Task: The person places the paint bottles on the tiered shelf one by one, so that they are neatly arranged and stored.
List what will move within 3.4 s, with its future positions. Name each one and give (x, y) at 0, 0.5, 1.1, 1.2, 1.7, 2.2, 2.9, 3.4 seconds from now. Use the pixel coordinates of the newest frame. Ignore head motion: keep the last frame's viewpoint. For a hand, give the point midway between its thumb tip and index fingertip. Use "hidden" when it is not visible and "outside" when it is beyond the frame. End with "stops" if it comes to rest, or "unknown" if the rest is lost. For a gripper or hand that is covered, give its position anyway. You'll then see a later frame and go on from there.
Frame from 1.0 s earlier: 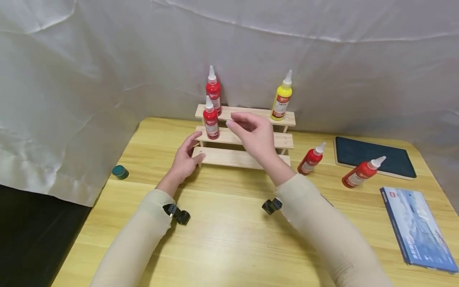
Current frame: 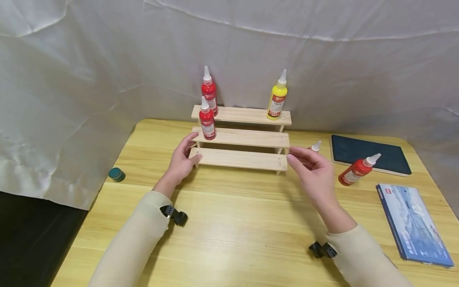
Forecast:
red paint bottle: (311, 155) (311, 155) (311, 155) (311, 155) (306, 158) (309, 153) (304, 131) (285, 124)
right hand: (291, 153) (326, 152) (317, 146) (316, 146) (312, 148) (317, 140) (313, 117) (292, 110)

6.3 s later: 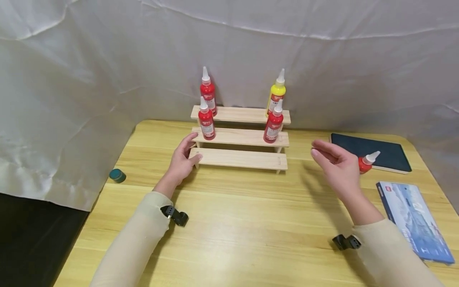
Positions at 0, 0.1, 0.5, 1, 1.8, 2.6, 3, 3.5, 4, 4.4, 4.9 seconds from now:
orange-red paint bottle: (362, 166) (362, 166) (362, 166) (362, 166) (355, 169) (353, 170) (345, 167) (327, 161) (303, 155) (283, 151) (264, 148)
right hand: (315, 146) (321, 151) (353, 169) (386, 167) (368, 158) (365, 159) (358, 157) (338, 152) (314, 144) (293, 141) (271, 136)

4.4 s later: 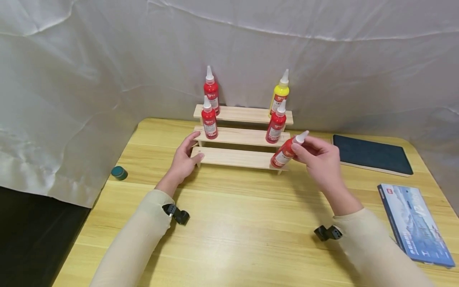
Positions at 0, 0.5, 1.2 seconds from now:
orange-red paint bottle: (287, 151) (268, 148) (244, 147)
right hand: (295, 141) (274, 136) (246, 137)

